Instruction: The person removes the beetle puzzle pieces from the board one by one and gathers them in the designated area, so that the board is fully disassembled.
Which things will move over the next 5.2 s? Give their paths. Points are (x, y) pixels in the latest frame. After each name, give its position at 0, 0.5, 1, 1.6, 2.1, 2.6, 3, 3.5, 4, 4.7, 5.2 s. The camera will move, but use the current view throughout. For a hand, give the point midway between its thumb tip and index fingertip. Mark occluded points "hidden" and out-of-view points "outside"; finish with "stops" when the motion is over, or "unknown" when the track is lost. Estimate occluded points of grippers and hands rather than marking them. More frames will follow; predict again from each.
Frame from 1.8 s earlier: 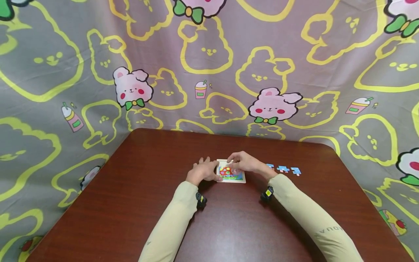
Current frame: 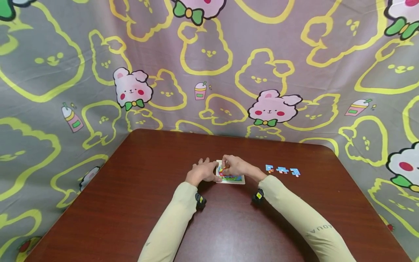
red, yellow and blue puzzle piece: (223, 166) (223, 169) (224, 169) (233, 167) (247, 169) (261, 172) (270, 177) stops
right hand: (223, 171) (222, 173) (226, 171) (238, 170) (250, 172) (264, 174) (273, 179) (275, 180) (269, 173) (248, 169) (239, 168)

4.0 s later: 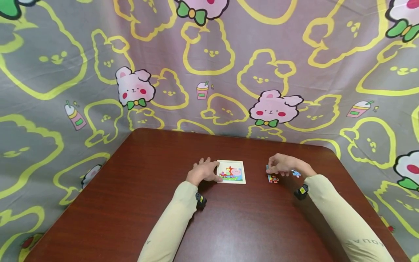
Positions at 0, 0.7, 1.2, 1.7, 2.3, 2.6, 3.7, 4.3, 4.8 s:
red and yellow striped puzzle piece: (230, 171) (230, 171) (230, 171) (230, 171) (230, 171) (230, 171) (231, 169) (230, 170) (240, 168)
right hand: (270, 173) (249, 169) (240, 168) (234, 171) (233, 173) (232, 173) (232, 171) (231, 169) (242, 167)

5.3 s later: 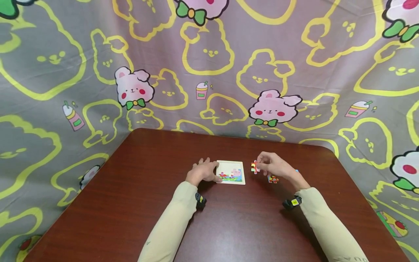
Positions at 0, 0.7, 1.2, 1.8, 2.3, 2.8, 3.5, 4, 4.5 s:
red and yellow striped puzzle piece: (255, 167) (273, 171) (278, 174) (284, 174) (285, 180) stops
right hand: (257, 166) (275, 171) (280, 172) (286, 172) (286, 178) (285, 180) (286, 180) (272, 171) (251, 167)

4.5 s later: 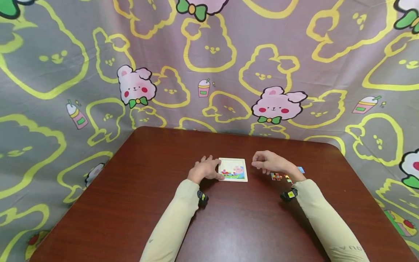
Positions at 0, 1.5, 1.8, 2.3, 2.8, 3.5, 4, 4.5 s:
pink puzzle piece: (239, 170) (239, 169) (239, 168) (239, 169) (241, 167) (260, 166) (273, 168) (284, 171)
right hand: (253, 166) (240, 169) (240, 169) (238, 172) (241, 170) (261, 169) (274, 170) (285, 173)

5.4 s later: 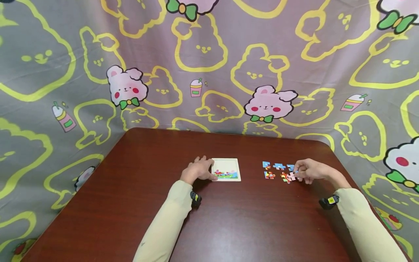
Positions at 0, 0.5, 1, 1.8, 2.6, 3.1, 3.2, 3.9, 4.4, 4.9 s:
right hand: (296, 175) (301, 178) (296, 175) (260, 164) (233, 166) (223, 171) (222, 172) (221, 175) (220, 174) (223, 169)

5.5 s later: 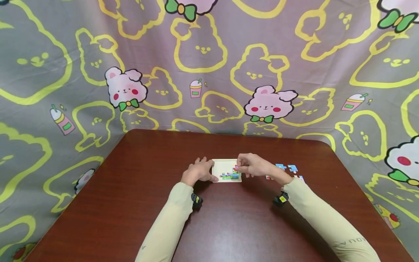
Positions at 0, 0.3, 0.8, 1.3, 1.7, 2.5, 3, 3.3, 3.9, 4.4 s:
green and red corner puzzle piece: (236, 172) (243, 175) (258, 180) (270, 188) (271, 189) (273, 186) (273, 186) (273, 186) hidden hidden
right hand: (238, 170) (245, 173) (259, 178) (271, 186) (273, 188) (257, 178) (241, 171) (232, 169) (227, 176) (227, 179)

